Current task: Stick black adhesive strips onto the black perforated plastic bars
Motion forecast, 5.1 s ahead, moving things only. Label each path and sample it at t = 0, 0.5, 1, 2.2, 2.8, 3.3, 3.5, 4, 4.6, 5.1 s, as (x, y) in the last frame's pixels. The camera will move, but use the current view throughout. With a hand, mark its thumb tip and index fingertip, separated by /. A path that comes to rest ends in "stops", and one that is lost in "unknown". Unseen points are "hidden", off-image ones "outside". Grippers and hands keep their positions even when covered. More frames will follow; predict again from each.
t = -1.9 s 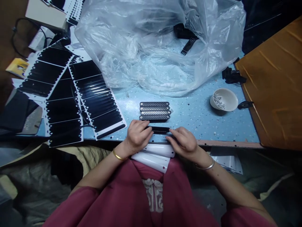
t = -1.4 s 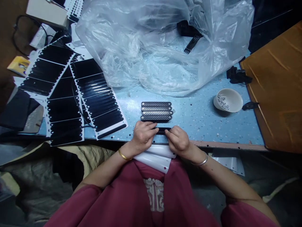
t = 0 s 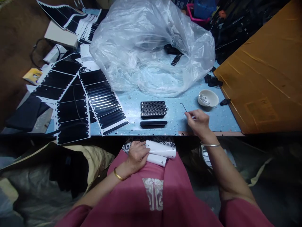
white backing paper: (159, 153) (155, 157) (149, 152) (154, 145) (154, 141) stops
black adhesive strip: hidden (157, 147) (153, 143) hidden (155, 126) (163, 116) (162, 113) (154, 112) (152, 113) (151, 114)
left hand: (147, 151)/(151, 151) (146, 161)/(148, 155) (148, 143)/(147, 144) (144, 136)/(143, 135) (148, 126)/(145, 131) (141, 119)/(140, 118) (146, 120)/(145, 119) (142, 116)/(142, 113) stops
right hand: (186, 113)/(186, 115) (156, 152)/(157, 147) (155, 147)/(151, 141) (172, 122)/(168, 117) (167, 128)/(163, 124) (171, 119)/(172, 118) (168, 115)/(168, 114) (164, 113)/(164, 111) (161, 115)/(161, 113) (160, 115)/(159, 114)

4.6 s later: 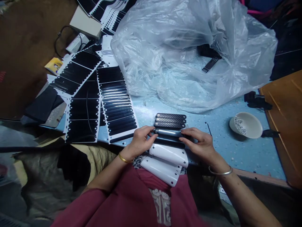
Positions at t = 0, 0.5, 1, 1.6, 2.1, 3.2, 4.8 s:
white backing paper: (165, 163) (165, 163) (165, 163) (165, 163) (165, 163) (165, 163) (239, 202)
black adhesive strip: (169, 132) (167, 132) (167, 133) (167, 133) (167, 133) (172, 133) (175, 136)
left hand: (156, 134)/(157, 130) (155, 133)/(158, 130) (155, 133)/(157, 130) (156, 133)/(158, 129) (155, 133)/(159, 133) (157, 133)/(160, 133) (158, 139)/(159, 137)
right hand: (181, 137)/(180, 134) (179, 137)/(177, 135) (178, 137)/(177, 135) (178, 136)/(177, 134) (178, 137)/(177, 134) (197, 137)/(195, 136) (249, 189)/(249, 198)

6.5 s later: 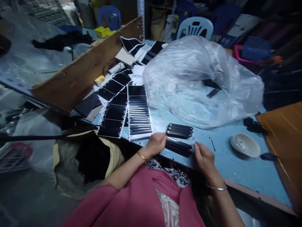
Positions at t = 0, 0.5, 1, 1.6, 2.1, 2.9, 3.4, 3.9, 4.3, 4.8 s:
white sheet of black adhesive strips: (139, 112) (137, 113) (138, 118) (138, 116) (139, 117) (136, 115) stops
black adhesive strip: (140, 139) (141, 143) (141, 148) (141, 143) (177, 137) (178, 145) (184, 142) (187, 130) (181, 134) (178, 133)
left hand: (165, 137)/(165, 140) (128, 144)/(129, 146) (130, 147)/(131, 149) (134, 142)/(134, 145) (127, 145)/(127, 147) (177, 146)/(176, 143) (174, 141)/(173, 135) (168, 130)/(170, 130) stops
right hand: (194, 146)/(192, 144) (133, 147)/(135, 136) (137, 152)/(137, 146) (136, 143)/(135, 144) (184, 135)/(183, 133) (184, 153)/(185, 146) (189, 148)/(188, 147) (193, 136)/(193, 134) (193, 140)/(192, 138) (188, 136)/(186, 135)

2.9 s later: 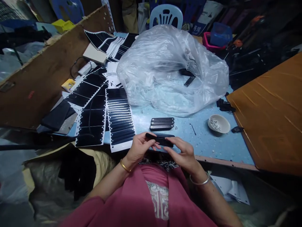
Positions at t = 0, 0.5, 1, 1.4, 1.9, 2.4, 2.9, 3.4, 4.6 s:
black adhesive strip: (159, 140) (166, 135) (170, 122) (165, 126) (161, 125) (160, 124) (160, 124) (160, 123) (163, 122)
left hand: (157, 141)/(157, 138) (156, 137)/(155, 131) (152, 126)/(154, 125) (152, 128)/(154, 123) (153, 127)/(154, 124) stops
right hand: (165, 147)/(164, 140) (171, 140)/(170, 139) (175, 127)/(175, 125) (175, 131)/(175, 129) (170, 128)/(169, 127) stops

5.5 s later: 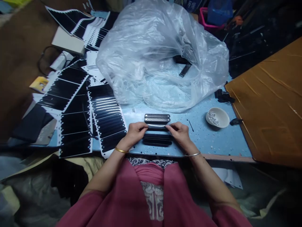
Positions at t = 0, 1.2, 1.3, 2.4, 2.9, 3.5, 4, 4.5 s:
white sheet of black adhesive strips: (107, 119) (109, 121) (109, 121) (111, 121) (112, 125) (108, 120) stops
black adhesive strip: hidden (113, 152) (114, 151) (108, 148) (122, 140) (140, 141) (156, 142) (167, 122)
left hand: (146, 128)/(150, 127) (106, 158)/(108, 156) (107, 157)/(109, 158) (107, 154)/(106, 160) (103, 159)/(105, 163) (138, 154)/(136, 153) (148, 135)/(146, 135) (145, 125)/(145, 124)
right hand: (167, 126)/(169, 127) (110, 155)/(110, 152) (109, 155)/(108, 153) (110, 153)/(112, 157) (124, 133)/(126, 135) (139, 162)/(134, 162) (165, 146)/(161, 141) (174, 127)/(171, 125)

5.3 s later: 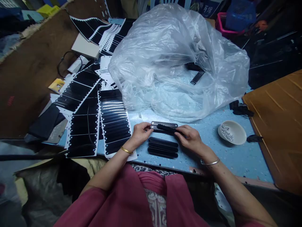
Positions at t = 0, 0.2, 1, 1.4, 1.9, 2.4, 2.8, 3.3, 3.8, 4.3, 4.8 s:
white sheet of black adhesive strips: (116, 123) (116, 123) (116, 123) (116, 123) (116, 123) (116, 123) (116, 123) (116, 123) (117, 126) (124, 132) (117, 128)
left hand: (152, 130)/(153, 126) (153, 130)/(154, 127) (151, 131)/(154, 127) (152, 131)/(154, 127) (151, 130)/(155, 128) (152, 130)/(156, 129) (152, 130)/(156, 129) (152, 129)/(155, 128) (110, 152)/(110, 157) (107, 167)/(109, 165) (113, 166)/(113, 165)
right hand: (176, 132)/(174, 131) (174, 132)/(172, 130) (172, 132)/(170, 131) (171, 132)/(169, 132) (170, 131)/(169, 131) (171, 131)/(169, 129) (172, 131)/(169, 129) (187, 128)/(184, 127) (148, 154)/(142, 150) (120, 169)/(118, 162) (115, 164)/(114, 159)

